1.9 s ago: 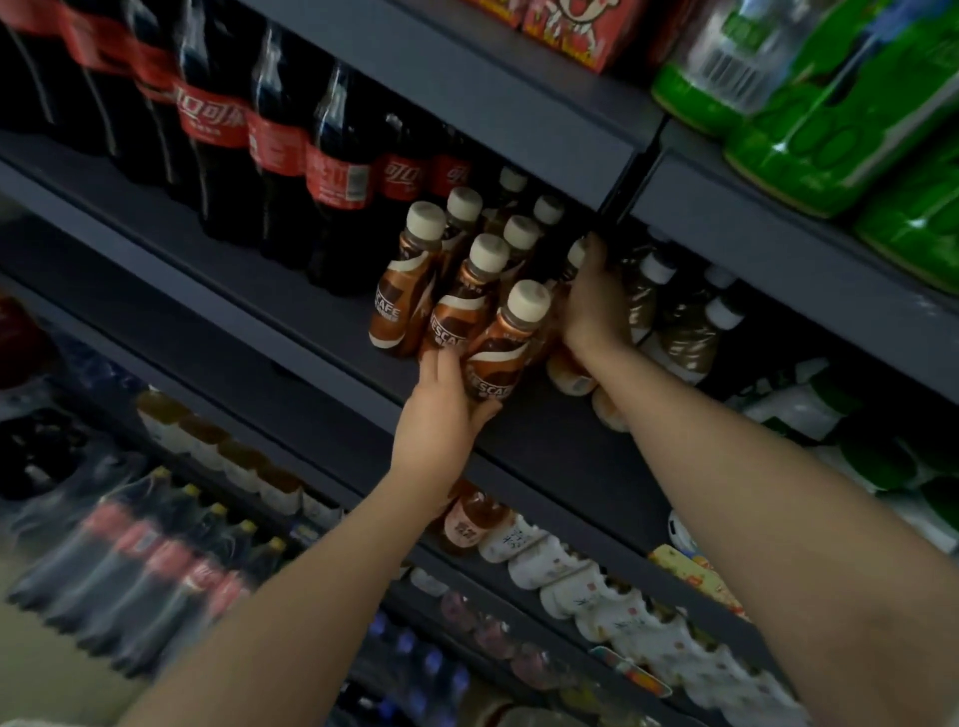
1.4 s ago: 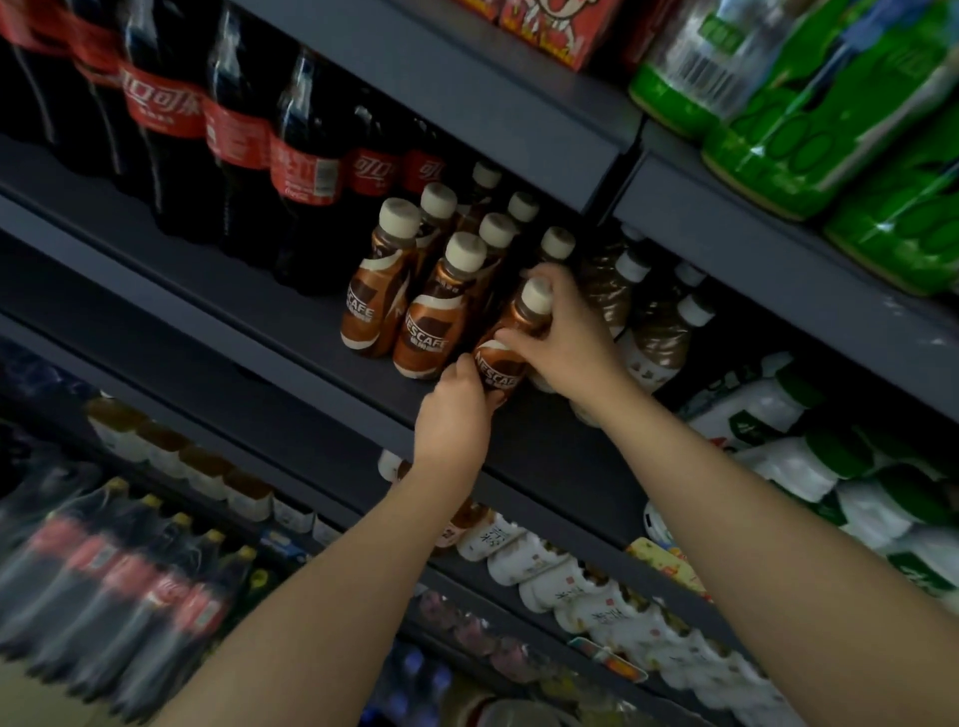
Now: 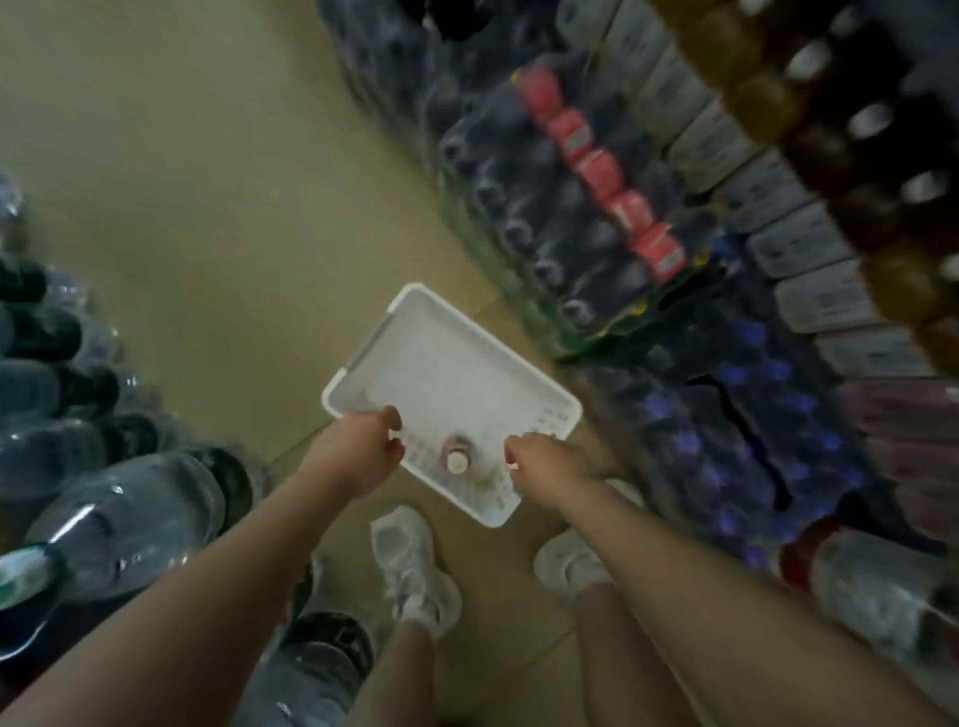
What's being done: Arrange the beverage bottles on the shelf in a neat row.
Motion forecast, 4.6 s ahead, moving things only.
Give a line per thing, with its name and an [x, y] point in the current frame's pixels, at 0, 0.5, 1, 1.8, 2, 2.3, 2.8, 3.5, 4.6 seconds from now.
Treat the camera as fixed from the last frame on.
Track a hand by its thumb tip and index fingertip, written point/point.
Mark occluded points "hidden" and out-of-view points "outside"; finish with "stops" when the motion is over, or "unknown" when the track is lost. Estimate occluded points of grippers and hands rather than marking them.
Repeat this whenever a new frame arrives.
brown Nescafe coffee bottle: [457, 454] [449, 454] outside hidden hidden hidden hidden hidden hidden
left hand: [395, 434]/[397, 418] [366, 411]/[366, 399] [641, 219]/[633, 187] unknown
right hand: [519, 465]/[509, 455] [476, 464]/[457, 443] outside unknown

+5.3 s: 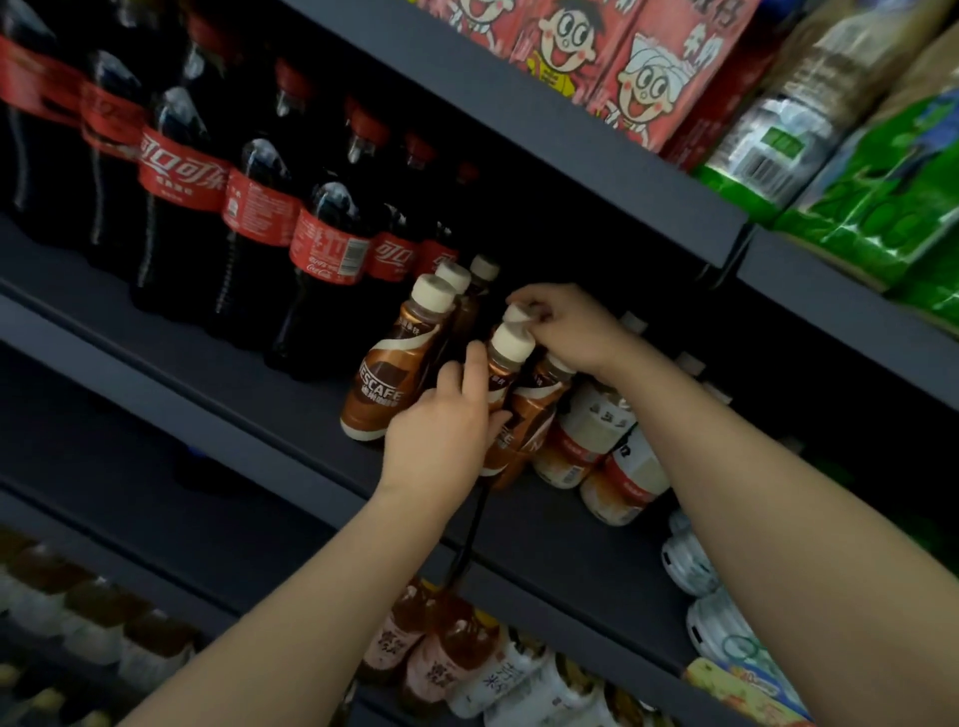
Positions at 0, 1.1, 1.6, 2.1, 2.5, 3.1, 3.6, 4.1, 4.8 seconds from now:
brown Nescafe coffee bottle: [527, 418] [527, 418] [546, 400] [545, 403] [544, 401] [536, 416] [521, 410] [529, 422] [540, 425]
brown Nescafe coffee bottle: [494, 382] [468, 394] [453, 403] [453, 403] [453, 403] [459, 384] [457, 391] stops
brown Nescafe coffee bottle: hidden hidden [584, 329] [574, 311] [575, 315] stops
left hand: [499, 429]/[459, 359] [453, 469]/[416, 390] [526, 493]/[492, 420] [530, 474]/[492, 435] [543, 478]/[502, 431] [488, 463]/[461, 404] [454, 458]/[415, 388] [449, 452]/[423, 387] [445, 456]/[422, 386]
right hand: [515, 320]/[501, 294] [522, 283]/[523, 271] [584, 326]/[571, 304] [568, 313]/[548, 300] [565, 344]/[549, 321] [606, 361]/[572, 326] [528, 384]/[549, 381] [546, 401]/[567, 383] [560, 410]/[576, 397]

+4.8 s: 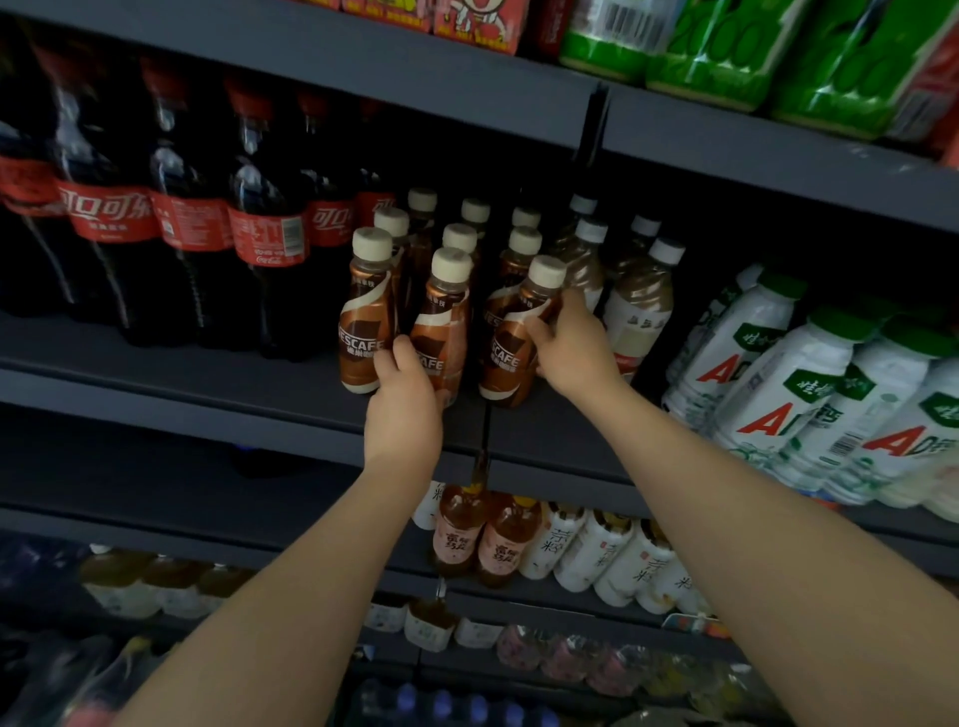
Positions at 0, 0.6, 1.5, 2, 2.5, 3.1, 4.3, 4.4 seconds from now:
brown Nescafe coffee bottle: [518, 333] [509, 333] [502, 333] [502, 333] [485, 325] [465, 334] stops
brown Nescafe coffee bottle: [366, 312] [366, 312] [366, 312] [366, 312] [366, 308] [327, 296] [331, 303] [332, 304]
brown Nescafe coffee bottle: [441, 328] [435, 333] [410, 339] stops
brown Nescafe coffee bottle: [421, 225] [421, 225] [421, 225] [421, 225] [421, 225] [421, 225] [409, 205] [409, 206]
coconut latte bottle with white label: [578, 270] [578, 270] [582, 298] [566, 309] stops
coconut latte bottle with white label: [637, 310] [637, 310] [622, 313] [620, 345] stops
left hand: [441, 386]/[401, 333] [440, 402]/[404, 350] [591, 396]/[556, 345] [488, 426]/[485, 405] [388, 367]/[335, 318] [374, 369]/[331, 325] [346, 335]/[300, 287] [344, 335]/[299, 286]
right hand: [528, 314]/[542, 297] [509, 312]/[529, 292] [644, 266]/[665, 225] [523, 374]/[534, 336] [466, 353]/[495, 327] [460, 219]/[468, 197] [404, 210]/[402, 194] [403, 204]/[402, 196]

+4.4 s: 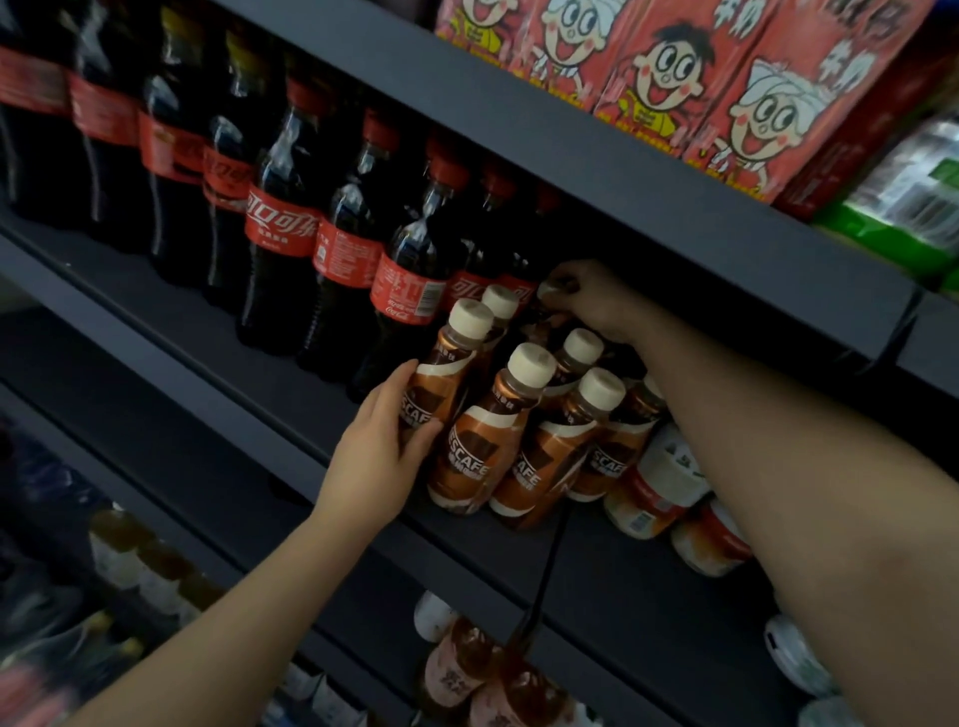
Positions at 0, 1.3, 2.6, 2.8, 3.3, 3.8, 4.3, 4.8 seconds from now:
brown Nescafe coffee bottle: [551, 451] [551, 451] [551, 451] [551, 451] [551, 451] [580, 469] [625, 519] [627, 502]
brown Nescafe coffee bottle: [616, 445] [616, 445] [639, 443] [654, 466] [658, 480] [694, 435] stops
brown Nescafe coffee bottle: [439, 376] [458, 386] stops
brown Nescafe coffee bottle: [484, 432] [500, 435] [507, 443] [507, 443] [511, 437] [538, 436] stops
brown Nescafe coffee bottle: [547, 300] [559, 318] stops
left hand: [437, 411]/[414, 345] [519, 489]/[475, 411] [558, 562]/[554, 524] [554, 568]/[546, 498] [513, 512]/[476, 435] [529, 481]/[502, 416] [583, 567]/[558, 497] [671, 548]/[641, 465]
right hand: [542, 297]/[543, 287] [601, 334]/[596, 306] [633, 395]/[631, 351] [663, 411]/[654, 378] [663, 413]/[631, 381] [611, 420]/[607, 390] [683, 476]/[673, 439] [714, 352]/[702, 360]

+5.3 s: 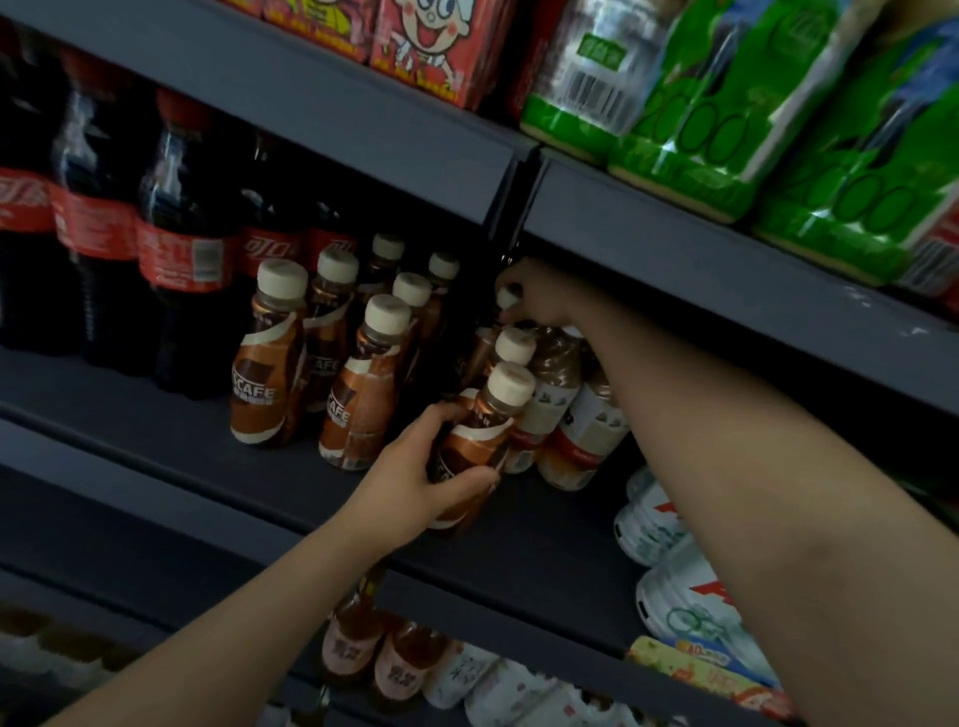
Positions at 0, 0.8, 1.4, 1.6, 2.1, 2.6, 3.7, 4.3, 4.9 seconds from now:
coconut latte bottle with white label: [545, 402] [542, 402] [553, 442] [553, 442] [553, 442] [545, 447] [543, 471] stops
coconut latte bottle with white label: [587, 429] [587, 429] [587, 429] [609, 426] [626, 497] [623, 510] [625, 505] [624, 505] [629, 497]
coconut latte bottle with white label: hidden hidden hidden [627, 347] [627, 347] [627, 347] [627, 347] [627, 347] [594, 350]
left hand: [500, 469]/[488, 407] [473, 511]/[455, 413] [473, 507]/[455, 410] [471, 508]/[455, 410] [470, 505]/[449, 412] [467, 503]/[439, 428] [458, 497]/[432, 422] [469, 500]/[415, 441] [478, 484]/[437, 394]
right hand: [500, 317]/[500, 295] [553, 333]/[576, 306] [618, 317]/[616, 316] [635, 336]/[624, 323] [650, 398]/[653, 377] [570, 362]/[576, 345] [642, 413]/[660, 412] [646, 413]/[634, 398] [621, 308]/[608, 317]

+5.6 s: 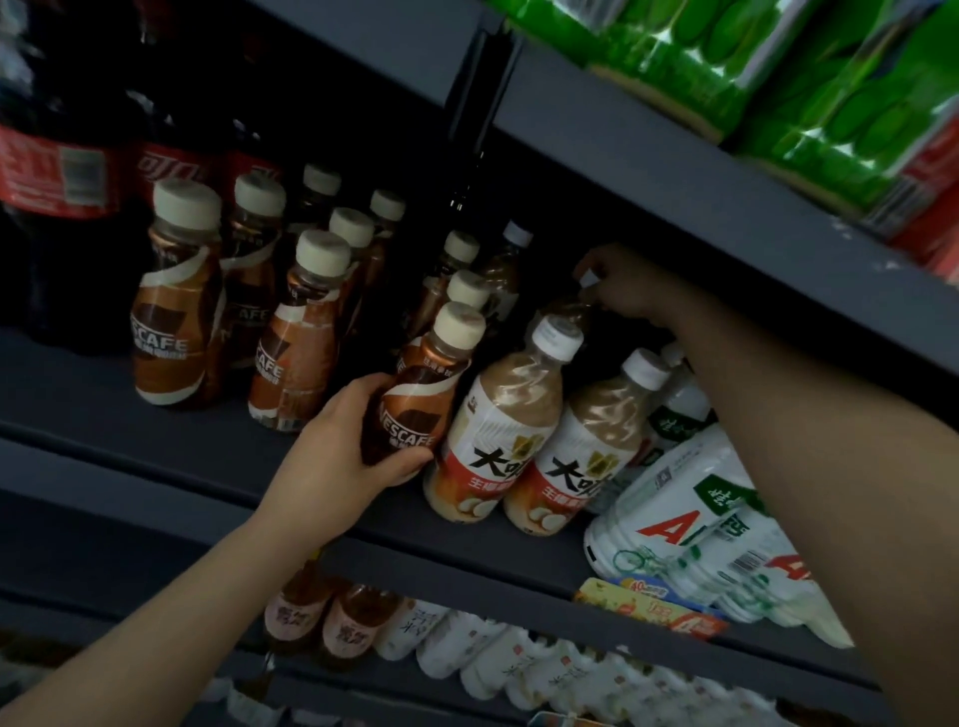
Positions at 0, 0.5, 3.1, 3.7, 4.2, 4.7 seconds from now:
brown Nescafe coffee bottle: [421, 393] [418, 392] [432, 427] [432, 427] [419, 403] [422, 398]
coconut latte bottle with white label: [566, 312] [582, 339] [613, 340] [613, 340] hidden hidden
coconut latte bottle with white label: [501, 280] [501, 280] [511, 290] [538, 312] [528, 313] [522, 316]
left hand: [430, 446]/[395, 362] [427, 447]/[390, 366] [540, 263]/[541, 262] [550, 275]/[551, 248] [439, 423]/[397, 338] [437, 428]/[405, 353]
right hand: [580, 293]/[573, 279] [567, 290]/[586, 286] [610, 425]/[632, 445] [679, 371]/[663, 379] [590, 283]/[577, 277] [531, 289]/[545, 269]

